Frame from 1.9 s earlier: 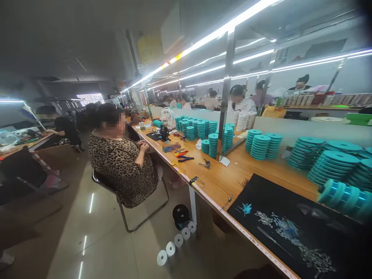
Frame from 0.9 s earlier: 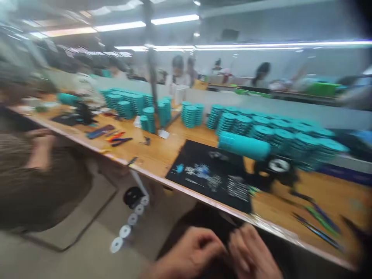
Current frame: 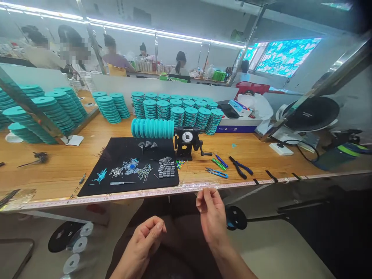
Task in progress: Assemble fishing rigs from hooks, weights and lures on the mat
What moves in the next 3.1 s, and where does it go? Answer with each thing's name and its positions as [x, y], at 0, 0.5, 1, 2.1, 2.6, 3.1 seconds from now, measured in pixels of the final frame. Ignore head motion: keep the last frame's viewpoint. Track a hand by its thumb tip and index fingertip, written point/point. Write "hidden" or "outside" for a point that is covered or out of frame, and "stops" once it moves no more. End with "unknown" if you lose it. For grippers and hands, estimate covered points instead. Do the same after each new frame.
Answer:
thin fishing line rig: [166, 226] [169, 227] [175, 226] [177, 231] [166, 212] [164, 205]
left hand: [164, 222]/[164, 235] [167, 228]/[168, 240] [175, 227]/[173, 237] [178, 228]/[172, 243] [168, 214]/[166, 223] [165, 204]/[164, 211]
right hand: [201, 192]/[201, 200] [172, 224]/[172, 228] [177, 222]/[175, 224] [192, 205]/[190, 211] unknown

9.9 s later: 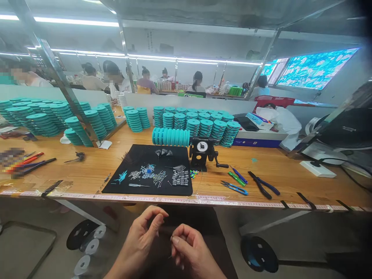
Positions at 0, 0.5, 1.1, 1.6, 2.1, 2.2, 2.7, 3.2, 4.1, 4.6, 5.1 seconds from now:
thin fishing line rig: [171, 238] [172, 231] [168, 232] [166, 231] [176, 235] [175, 235] [171, 234] [171, 235] [170, 232] [168, 232] [171, 230]
left hand: [165, 215]/[167, 219] [175, 248]/[169, 256] [168, 226]/[167, 233] [158, 217]/[158, 223] [174, 232]/[173, 241] [170, 228]/[170, 236] [164, 222]/[164, 233] [162, 220]/[160, 229] [156, 219]/[156, 227] [159, 221]/[158, 230] [161, 222]/[163, 220]
right hand: [171, 235]/[174, 242] [173, 227]/[173, 234] [167, 232]/[171, 239] [173, 231]/[174, 244] [175, 235]/[178, 248] [174, 236]/[178, 247] [176, 231]/[173, 239] [175, 237]/[179, 246] [176, 232]/[171, 246] [172, 232]/[167, 239] [175, 230]/[175, 234]

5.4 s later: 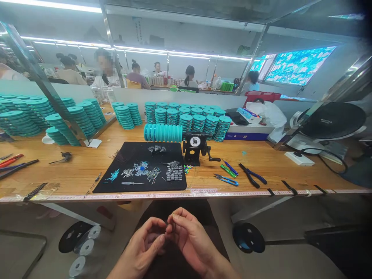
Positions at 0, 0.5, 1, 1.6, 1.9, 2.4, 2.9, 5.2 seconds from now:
thin fishing line rig: [171, 220] [172, 228] [169, 226] [170, 233] [170, 233] [175, 231] [179, 228] hidden
left hand: [168, 235]/[168, 231] [174, 238]/[170, 247] [160, 222]/[164, 214] [164, 233]/[165, 238] [165, 235]/[167, 236] [159, 218]/[159, 225] [176, 240]/[173, 247] [142, 161]/[147, 165]
right hand: [175, 217]/[175, 220] [178, 213]/[179, 217] [170, 224]/[176, 229] [169, 232]/[176, 239] [167, 234]/[176, 240] [183, 211]/[187, 222] [186, 204]/[189, 208] unknown

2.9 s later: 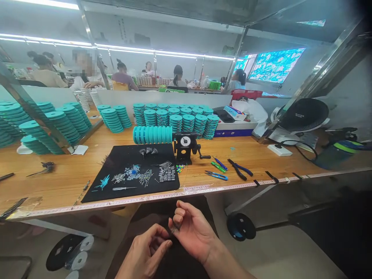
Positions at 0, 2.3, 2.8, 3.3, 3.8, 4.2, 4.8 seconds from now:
thin fishing line rig: [174, 226] hidden hidden hidden [169, 209] [164, 215] [161, 219]
small blue threader tab: hidden hidden [130, 157] [131, 175] [155, 210] [149, 222] [152, 225]
left hand: [171, 238]/[169, 245] [133, 165]/[139, 167] [127, 155]/[131, 155] [137, 176]/[134, 174] [160, 215]/[161, 214] [154, 224]/[156, 230] [161, 224]/[156, 236]

